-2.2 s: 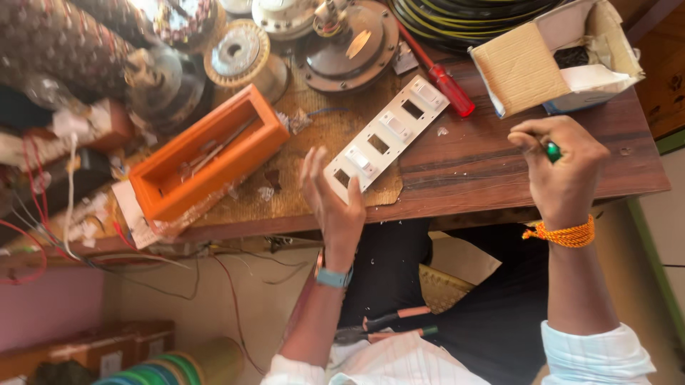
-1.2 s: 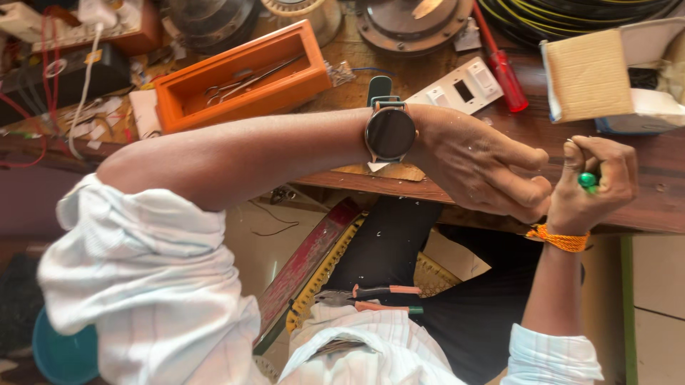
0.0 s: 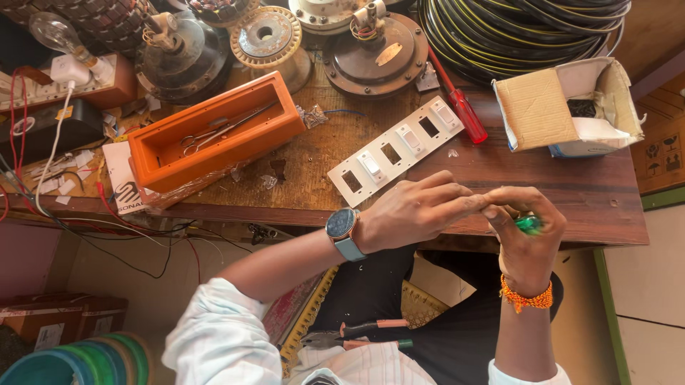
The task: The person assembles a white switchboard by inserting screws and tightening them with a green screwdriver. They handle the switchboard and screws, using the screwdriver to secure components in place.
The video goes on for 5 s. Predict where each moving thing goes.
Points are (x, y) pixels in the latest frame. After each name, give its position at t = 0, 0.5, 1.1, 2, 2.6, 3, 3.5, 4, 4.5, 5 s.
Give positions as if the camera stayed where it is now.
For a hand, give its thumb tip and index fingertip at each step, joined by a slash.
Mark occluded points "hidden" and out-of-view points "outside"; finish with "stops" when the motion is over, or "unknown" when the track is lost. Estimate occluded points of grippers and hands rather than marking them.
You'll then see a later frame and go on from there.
green screwdriver: (527, 224) (491, 233) (497, 222) (505, 207) (506, 205) (507, 204) (509, 206) stops
left hand: (451, 219)/(487, 196) (462, 212)/(466, 199) (458, 201)/(459, 189) (455, 201)/(465, 186) (457, 201)/(465, 187) (458, 200)/(464, 183) (469, 203)/(471, 185) stops
right hand: (486, 206)/(494, 193) (493, 198)/(472, 206) (482, 196)/(468, 198) (477, 194)/(469, 200) (476, 192)/(471, 197) (472, 196)/(474, 190) (486, 194)/(475, 202) (483, 197)/(478, 196) (485, 188)/(476, 196) (483, 197)/(478, 200)

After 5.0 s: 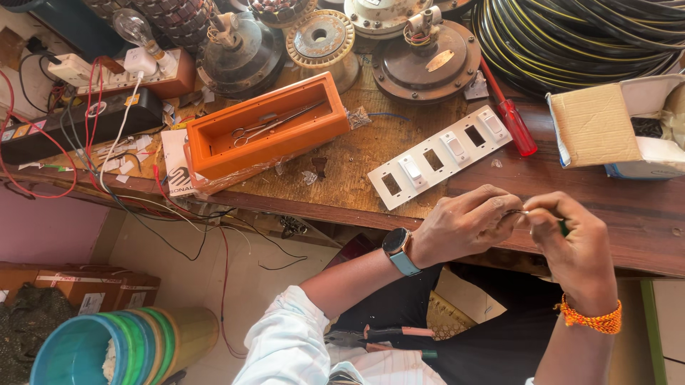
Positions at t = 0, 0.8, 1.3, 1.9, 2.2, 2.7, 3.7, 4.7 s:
white switchboard panel: (439, 157) (439, 157) (439, 157) (439, 157) (439, 157) (439, 157) (433, 185) (412, 178)
green screwdriver: (563, 228) (559, 230) (558, 232) (563, 233) (597, 231) (596, 243) (555, 258) hidden
small metal screw: (523, 212) (518, 210) (523, 210) (528, 210) (556, 207) (562, 217) (509, 234) (474, 204)
left hand: (514, 223)/(518, 204) (515, 222)/(518, 202) (517, 223)/(517, 203) (506, 198)/(498, 218) (500, 204)/(483, 196) (430, 173)/(423, 141) (461, 225)/(455, 205) (473, 228)/(468, 206)
right hand: (531, 215)/(523, 217) (529, 217)/(521, 215) (524, 214)/(524, 216) (529, 206)/(543, 213) (554, 204)/(569, 209) (563, 217)/(573, 218) (520, 237)/(525, 234) (476, 203)/(482, 202)

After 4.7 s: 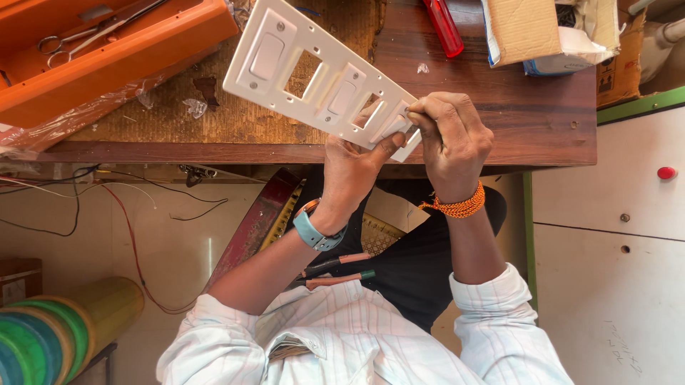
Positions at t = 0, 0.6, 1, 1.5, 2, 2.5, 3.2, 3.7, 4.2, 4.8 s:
white switchboard panel: (334, 86) (347, 82) (305, 78) (323, 89) (339, 88) stops
green screwdriver: hidden (473, 142) (442, 162) (470, 131) (453, 132) (435, 133) (394, 142) hidden hidden (386, 144)
tiny metal nut: (403, 110) (403, 110) (403, 110) (403, 110) (392, 118) (379, 126) (345, 142) hidden hidden hidden
left hand: (404, 138)/(396, 110) (401, 136)/(385, 94) (373, 131)/(333, 96) (304, 129)/(330, 87) (320, 141)/(346, 110) (321, 145)/(319, 91) (326, 140)/(318, 91) (331, 142)/(319, 100) (333, 141)/(322, 103) (331, 139)/(323, 107)
right hand: (408, 108)/(417, 105) (429, 138)/(433, 125) (402, 140)/(412, 135) (429, 118)/(433, 109) (415, 103)/(415, 103) (380, 122)/(384, 116) (349, 141)/(351, 130) (347, 141)/(352, 130) (349, 137)/(352, 128) (344, 139)/(348, 124)

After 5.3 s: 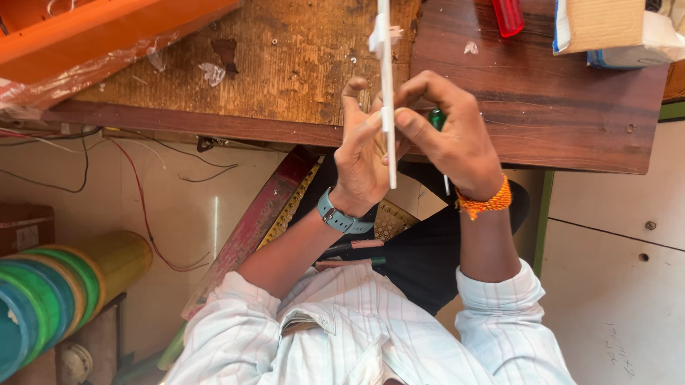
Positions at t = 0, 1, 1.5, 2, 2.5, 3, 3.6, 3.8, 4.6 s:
white switchboard panel: (385, 64) (401, 64) (402, 57) (401, 56) (406, 58) (406, 61) (394, 51) (407, 56) (412, 70)
green screwdriver: (438, 128) (455, 137) (454, 115) (453, 123) (454, 120) (457, 118) (447, 130) (453, 122) hidden
left hand: (376, 115)/(364, 79) (389, 109)/(375, 81) (396, 104)/(376, 80) (394, 102)/(375, 81) (402, 105)/(380, 83) (405, 110)/(380, 89) (397, 105)/(374, 88) (407, 109)/(382, 90) (427, 132)/(388, 88)
right hand: (401, 114)/(398, 106) (418, 107)/(411, 93) (431, 89)/(419, 98) (429, 99)/(418, 96) (434, 93)/(424, 95) (434, 90)/(423, 97) (426, 100)/(421, 92) (434, 91)/(425, 100) (497, 100)/(466, 87)

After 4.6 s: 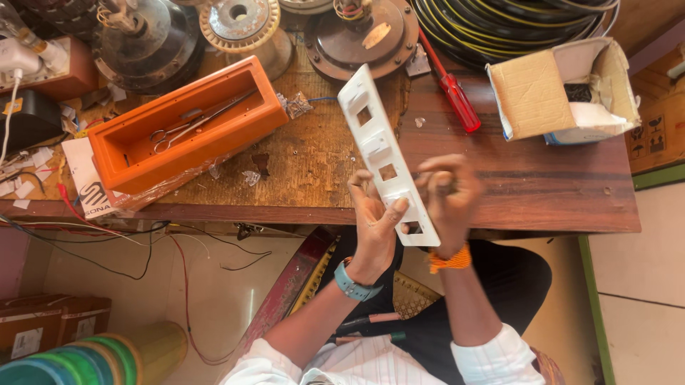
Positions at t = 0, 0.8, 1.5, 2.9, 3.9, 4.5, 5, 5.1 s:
white switchboard panel: (384, 158) (362, 161) (377, 163) (365, 155) (377, 152) (378, 151) (386, 149) (384, 154)
green screwdriver: hidden (491, 181) (544, 182) (501, 180) (462, 194) (437, 183) (452, 175) (449, 179)
left hand: (400, 200)/(372, 172) (388, 203)/(323, 140) (388, 211)/(356, 159) (387, 195)/(368, 168) (400, 194)/(376, 160) (401, 193)/(380, 164) (402, 196)/(387, 170) (403, 194)/(387, 167)
right hand: (442, 172)/(427, 165) (466, 165)/(475, 141) (538, 176)/(536, 159) (482, 180)/(496, 168) (437, 199)/(498, 163) (420, 190)/(433, 168) (428, 183)/(453, 158) (430, 183)/(451, 157)

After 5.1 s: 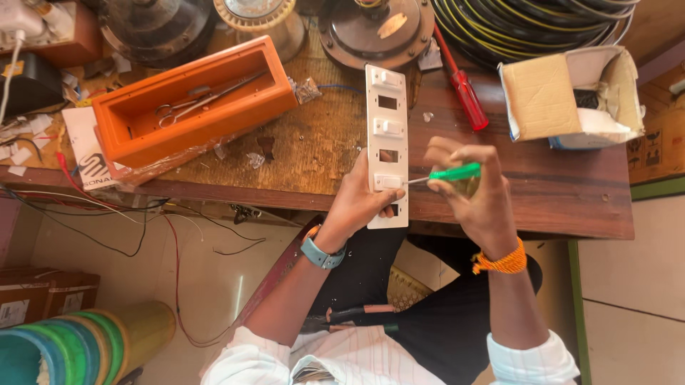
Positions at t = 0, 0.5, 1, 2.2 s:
white switchboard panel: (387, 147) (388, 148) (388, 149) (377, 129)
green screwdriver: (451, 174) (455, 176) (450, 189) (483, 225)
left hand: (403, 187)/(389, 160) (404, 191)/(386, 160) (402, 191)/(383, 166) (425, 204)/(406, 156)
right hand: (431, 177)/(454, 153) (436, 180)/(457, 155) (433, 192)/(449, 160) (481, 209)/(468, 188)

